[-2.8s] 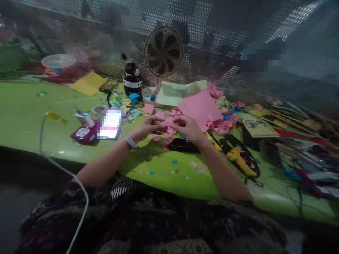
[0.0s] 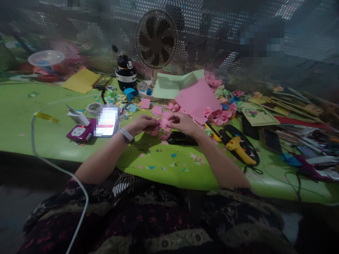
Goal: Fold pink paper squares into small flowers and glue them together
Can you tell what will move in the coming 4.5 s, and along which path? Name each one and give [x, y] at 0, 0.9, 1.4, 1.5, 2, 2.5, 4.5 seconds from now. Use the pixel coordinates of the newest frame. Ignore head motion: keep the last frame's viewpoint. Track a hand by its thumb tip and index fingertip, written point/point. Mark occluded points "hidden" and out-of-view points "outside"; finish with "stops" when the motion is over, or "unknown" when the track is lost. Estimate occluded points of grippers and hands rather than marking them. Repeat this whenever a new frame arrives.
folded pink paper flower: [165, 122] [165, 129] [165, 130] [165, 130] [165, 130] [165, 131] hidden
left hand: [160, 123]/[158, 124] [171, 138]/[168, 138] [170, 139]/[167, 138] [170, 139]/[166, 138] [170, 140]/[166, 138] [169, 139]/[166, 138] [176, 128]/[180, 119]

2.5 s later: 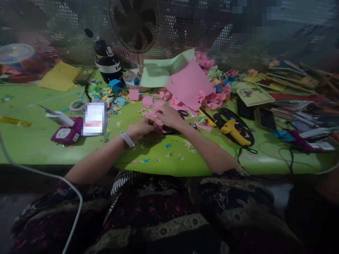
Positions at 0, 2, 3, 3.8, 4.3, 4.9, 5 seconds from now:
folded pink paper flower: [158, 122] hidden [152, 104] [155, 106] stops
left hand: [162, 130]/[159, 129] [167, 117]/[171, 108] [152, 110]/[152, 101] [154, 104]/[150, 110] stops

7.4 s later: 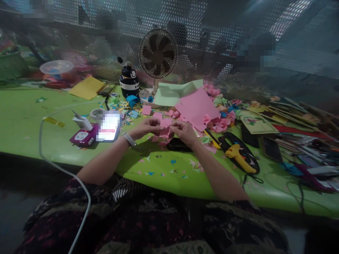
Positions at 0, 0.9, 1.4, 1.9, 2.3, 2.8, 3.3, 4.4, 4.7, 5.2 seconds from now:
left hand: [164, 131]/[162, 128] [164, 123]/[166, 121] [164, 123]/[166, 120] [163, 123]/[165, 120] [163, 122]/[164, 120] [164, 124]/[166, 122] [166, 127]/[167, 124] [165, 126]/[166, 123] [165, 126]/[165, 118] [165, 125]/[165, 116]
right hand: [168, 127]/[169, 130] [170, 122]/[172, 126] [170, 122]/[172, 126] [169, 122]/[171, 127] [169, 123]/[171, 127] [170, 126]/[170, 126] [170, 128]/[168, 122] [170, 126]/[167, 123] [170, 126]/[164, 121] [169, 125]/[164, 121]

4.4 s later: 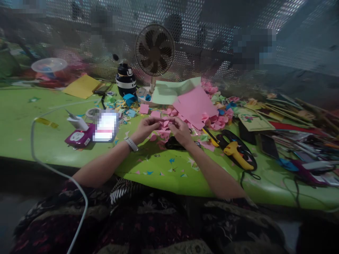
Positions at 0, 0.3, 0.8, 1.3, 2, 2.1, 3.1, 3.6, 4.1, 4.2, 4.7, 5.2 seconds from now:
left hand: [163, 124]/[164, 121] [163, 124]/[162, 117] [163, 124]/[163, 114] [162, 123]/[162, 114] [164, 121]/[162, 114] [165, 122]/[163, 115] [162, 122]/[164, 118] [162, 123]/[164, 120] [162, 121]/[162, 121] [163, 121]/[162, 121] [162, 125]/[164, 123] [158, 125]/[165, 123]
right hand: [168, 124]/[165, 121] [168, 125]/[162, 120] [167, 124]/[161, 120] [166, 125]/[160, 120] [166, 128]/[162, 118] [166, 126]/[162, 120] [169, 121]/[166, 121] [171, 122]/[169, 118] [174, 118]/[173, 115] [173, 118]/[173, 115] [169, 126]/[166, 121] [169, 125]/[164, 125]

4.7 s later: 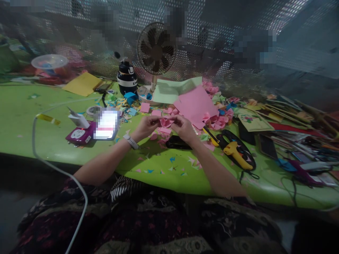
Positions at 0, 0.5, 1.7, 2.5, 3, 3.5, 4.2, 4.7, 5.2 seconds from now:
left hand: [163, 124]/[166, 122] [159, 124]/[166, 122] [163, 126]/[161, 127] [158, 126]/[164, 116] [162, 122]/[162, 124] [161, 123]/[164, 118] [159, 122]/[163, 122] stops
right hand: [171, 125]/[167, 120] [170, 124]/[165, 124] [166, 128]/[167, 130] [163, 124]/[155, 124] [170, 122]/[166, 120] [168, 123]/[166, 123] [170, 125]/[165, 122] [169, 125]/[165, 120] [170, 123]/[171, 121]

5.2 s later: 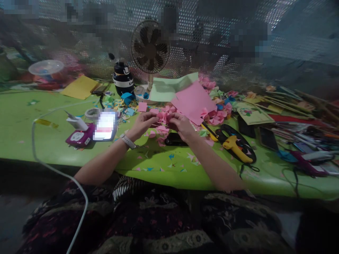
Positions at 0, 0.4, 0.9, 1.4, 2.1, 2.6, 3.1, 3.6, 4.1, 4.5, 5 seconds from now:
folded pink paper flower: [164, 118] [162, 117] [168, 119] [178, 117] hidden hidden hidden hidden hidden hidden hidden
small pink paper square: [154, 111] [154, 111] [154, 111] [153, 115] [163, 119] [161, 119] [156, 118] [153, 116] [151, 113] [150, 110] [150, 110]
black-handled scissors: [180, 127] [180, 127] [180, 127] [180, 127] [180, 127] [180, 127] [180, 127] [174, 123] [165, 121] stops
left hand: [161, 118]/[160, 118] [159, 118]/[157, 120] [151, 119]/[150, 121] [150, 119]/[150, 121] unknown
right hand: [167, 121]/[168, 118] [167, 119]/[167, 115] [170, 123]/[169, 124] [180, 120]/[178, 120] [165, 123]/[171, 124] [180, 123]/[182, 123] [186, 132]/[188, 133] [180, 124]/[184, 123] [168, 125]/[174, 124] stops

